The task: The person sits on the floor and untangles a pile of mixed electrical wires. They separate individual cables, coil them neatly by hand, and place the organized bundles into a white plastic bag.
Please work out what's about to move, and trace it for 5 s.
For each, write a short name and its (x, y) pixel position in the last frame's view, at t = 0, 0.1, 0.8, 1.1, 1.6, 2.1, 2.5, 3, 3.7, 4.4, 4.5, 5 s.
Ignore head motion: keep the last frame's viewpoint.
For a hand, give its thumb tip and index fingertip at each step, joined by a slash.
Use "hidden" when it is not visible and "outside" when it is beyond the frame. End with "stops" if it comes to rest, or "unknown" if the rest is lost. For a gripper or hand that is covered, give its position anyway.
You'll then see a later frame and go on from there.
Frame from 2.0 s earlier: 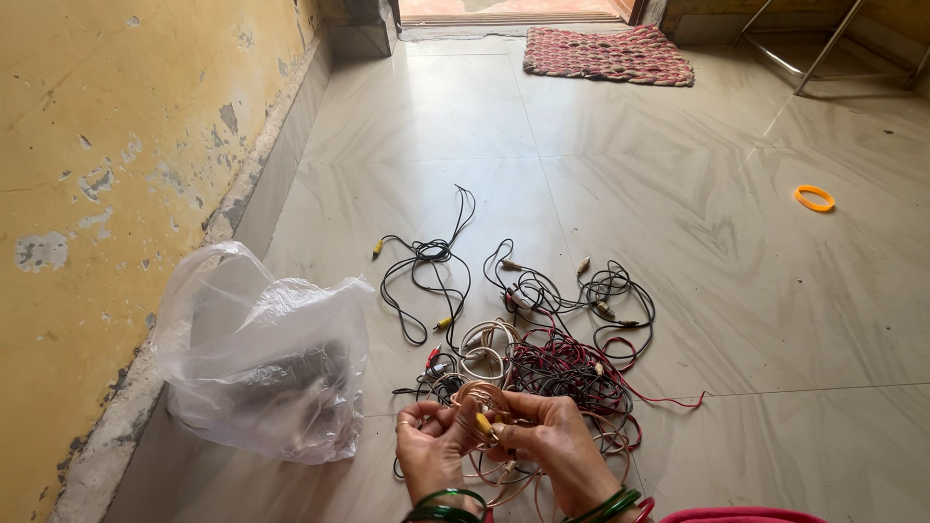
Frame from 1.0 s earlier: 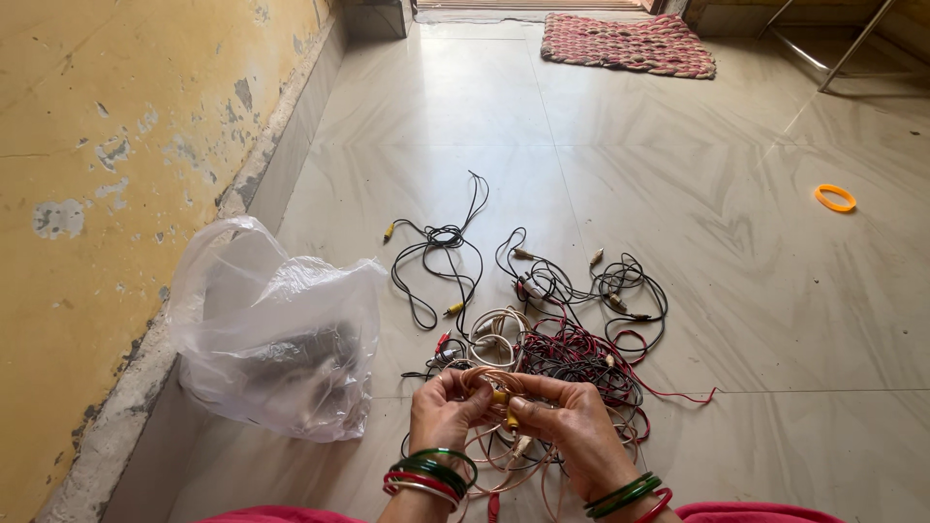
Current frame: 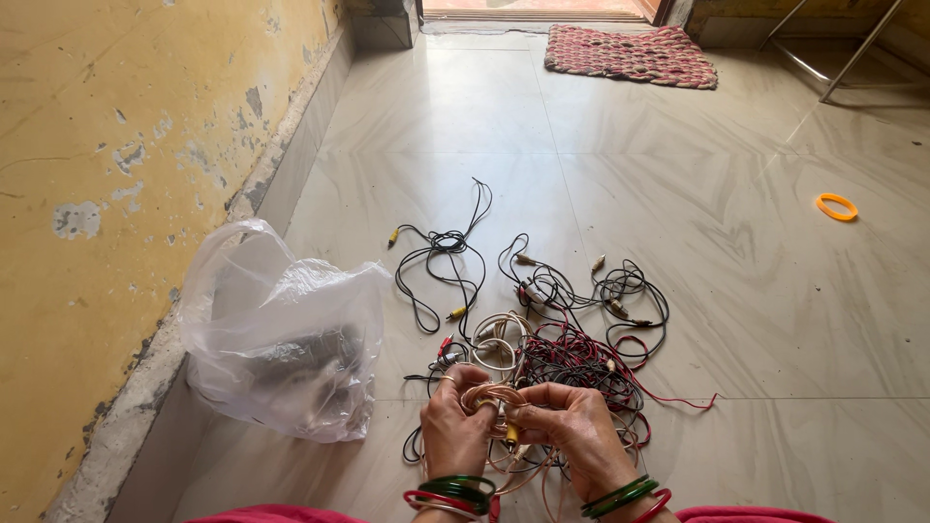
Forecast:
coiled copper cable with yellow plugs: (496, 408) (498, 402) (494, 397) (503, 394) (502, 398) (488, 393) (475, 390) (485, 389) (507, 394) (501, 388) (499, 388) (424, 332)
white plastic bag: (285, 338) (285, 338) (285, 338) (285, 338) (285, 338) (285, 338) (285, 338) (285, 338) (285, 338) (286, 332) (291, 342) (318, 357)
left hand: (494, 403)/(488, 385) (505, 405)/(502, 384) (482, 388)/(494, 397) (486, 384)/(492, 397) (481, 388)/(487, 395) (476, 387)/(484, 388) (460, 382)/(470, 381) (470, 384)/(478, 375) (366, 306)/(343, 286) (310, 296)/(278, 338) (287, 305)/(253, 337) (246, 358)/(260, 305)
right hand: (515, 405)/(511, 399) (521, 401)/(514, 396) (513, 402)/(502, 375) (505, 409)/(505, 369) (513, 398)/(510, 377) (486, 426)/(493, 402) (479, 412)/(488, 404) (487, 405)/(505, 363) (501, 400)/(501, 387) (496, 394)/(495, 380) (496, 395)/(494, 380) (421, 344)/(409, 327)

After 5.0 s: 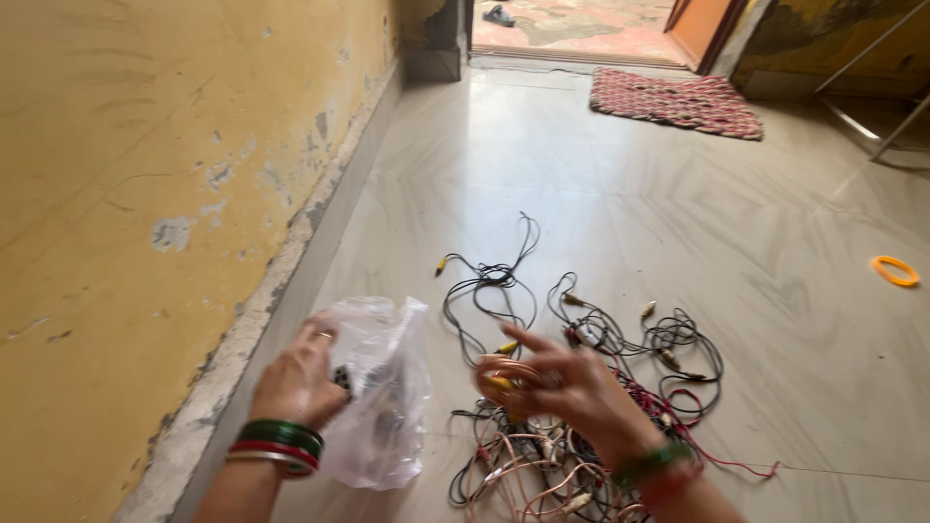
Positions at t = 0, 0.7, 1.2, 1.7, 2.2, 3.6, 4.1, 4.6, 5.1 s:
coiled copper cable with yellow plugs: (506, 381) (463, 379) (475, 433) (379, 409) hidden (377, 445) stops
white plastic bag: (371, 389) (362, 392) (389, 432) (375, 416) (383, 402) (391, 425) (378, 411) (382, 403) (378, 401)
thin cream cable: hidden (367, 460) (367, 460) (367, 460) (367, 460) hidden (596, 332) stops
left hand: (316, 390)/(331, 335) (301, 425)/(266, 365) (294, 453)/(327, 380) (288, 449)/(306, 366) (286, 459)/(312, 358) (319, 454)/(343, 366) (329, 460)/(349, 367) (327, 451)/(337, 377) (326, 455)/(342, 365)
right hand: (507, 394)/(490, 374) (485, 357)/(464, 362) (484, 421)/(467, 433) (385, 413)/(394, 401) (372, 424)/(354, 416) unknown

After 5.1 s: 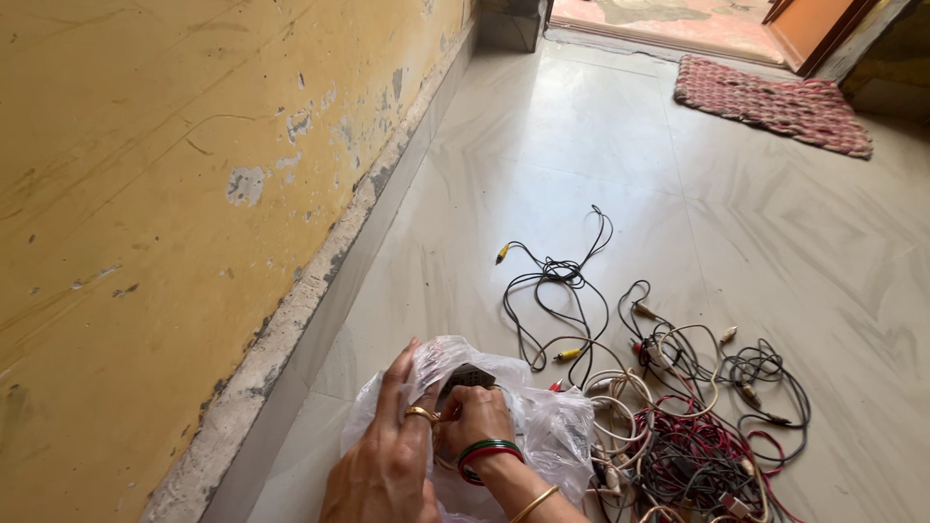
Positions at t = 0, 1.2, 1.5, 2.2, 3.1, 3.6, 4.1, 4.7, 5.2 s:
white plastic bag: (480, 424) (463, 425) (415, 410) (452, 401) (454, 418) stops
long copper cable with white plugs: (607, 515) (607, 515) (607, 515) (582, 482) (755, 373) (817, 446) outside (737, 520) (840, 476)
left hand: (407, 472)/(432, 370) (597, 496)/(597, 460) (484, 446)/(489, 425) (521, 439)/(551, 393) (575, 408)/(590, 446) (742, 479)/(717, 490) (694, 499)/outside (693, 506)/outside (695, 495)/outside
right hand: (443, 424)/(446, 415) (718, 447)/(705, 440) (654, 456)/(645, 449) (598, 489)/(617, 496) outside outside/(920, 446) outside/(806, 456) outside/(757, 462) outside

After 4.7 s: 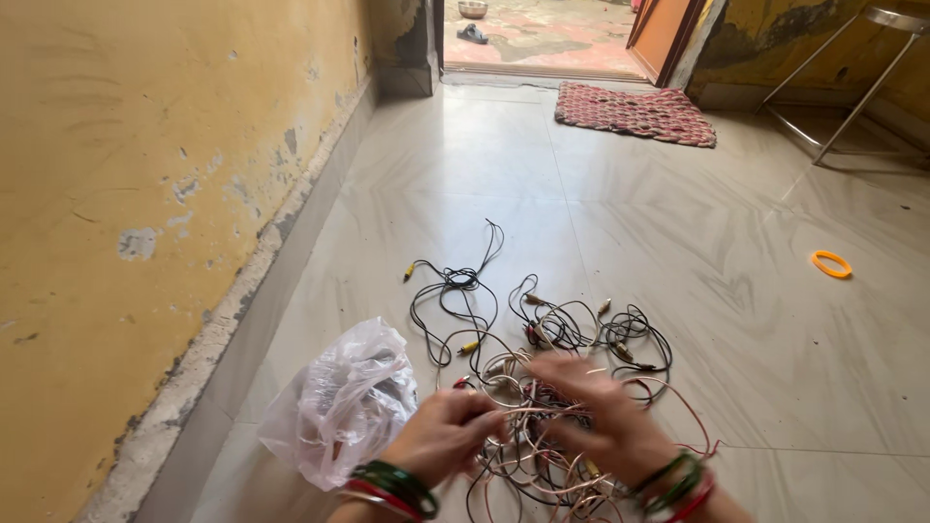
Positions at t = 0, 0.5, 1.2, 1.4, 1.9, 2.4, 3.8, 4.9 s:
long copper cable with white plugs: (523, 411) (589, 350) (517, 396) (487, 388) (511, 408) (573, 359) (511, 408) (537, 412)
left hand: (500, 412)/(501, 436) (496, 401)/(499, 426) (489, 353)/(499, 345) (455, 339)/(444, 315) (467, 376)/(468, 363) (539, 431)/(561, 435) (485, 369)/(496, 359) (507, 415)/(510, 428)
right hand: (554, 415)/(543, 370) (689, 325)/(678, 310) (531, 432)/(507, 412) (519, 454)/(508, 444) (534, 466)/(538, 471) (570, 371)/(563, 379) (494, 453)/(504, 465) (533, 439)/(537, 441)

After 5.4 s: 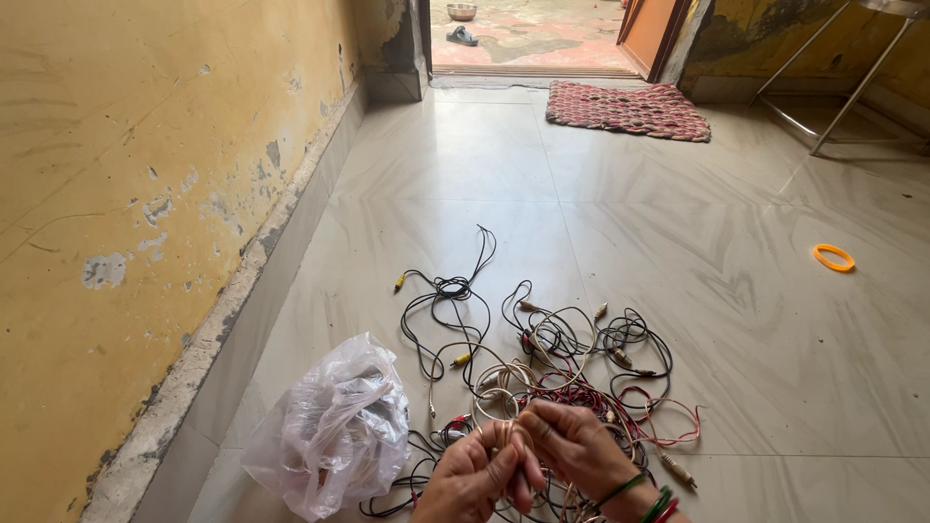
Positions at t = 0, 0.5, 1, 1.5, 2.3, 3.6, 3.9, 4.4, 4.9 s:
long copper cable with white plugs: (513, 431) (487, 427) (481, 452) (458, 446) (503, 447) (515, 456) (495, 432) (479, 442) (496, 440)
left hand: (511, 443)/(521, 455) (460, 428)/(470, 415) (448, 437)/(450, 432) (436, 402)/(453, 399) (496, 454)/(507, 442) (511, 476)/(527, 472) (487, 429)/(498, 421) (469, 438)/(479, 424) (507, 455)/(518, 446)
right hand: (526, 417)/(525, 441) (547, 422)/(539, 385) (598, 402)/(594, 371) (494, 471)/(470, 446) (514, 442)/(514, 435) (517, 430)/(521, 440) (503, 441)/(490, 447) (500, 449)/(500, 459) (508, 433)/(499, 441)

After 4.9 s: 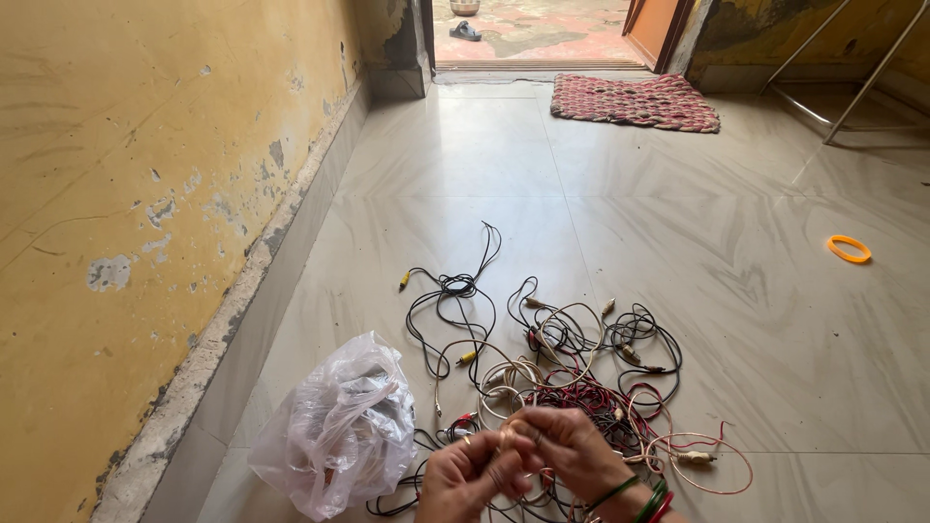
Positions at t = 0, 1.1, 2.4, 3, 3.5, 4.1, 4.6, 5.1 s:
long copper cable with white plugs: (504, 439) (520, 466) (505, 430) (481, 427) (516, 459) (481, 427) (515, 446) (460, 409)
left hand: (515, 454)/(526, 444) (520, 480)/(536, 472) (503, 442)/(516, 439) (489, 439)/(487, 413) (521, 472)/(532, 465) (490, 446)/(491, 430) (515, 456)/(527, 458) (473, 413)/(475, 401)
right hand: (516, 432)/(508, 439) (522, 438)/(527, 448) (524, 435)/(517, 453) (511, 464)/(510, 468) (529, 423)/(529, 436) (510, 468)/(506, 474) (520, 433)/(521, 445) (509, 493)/(500, 486)

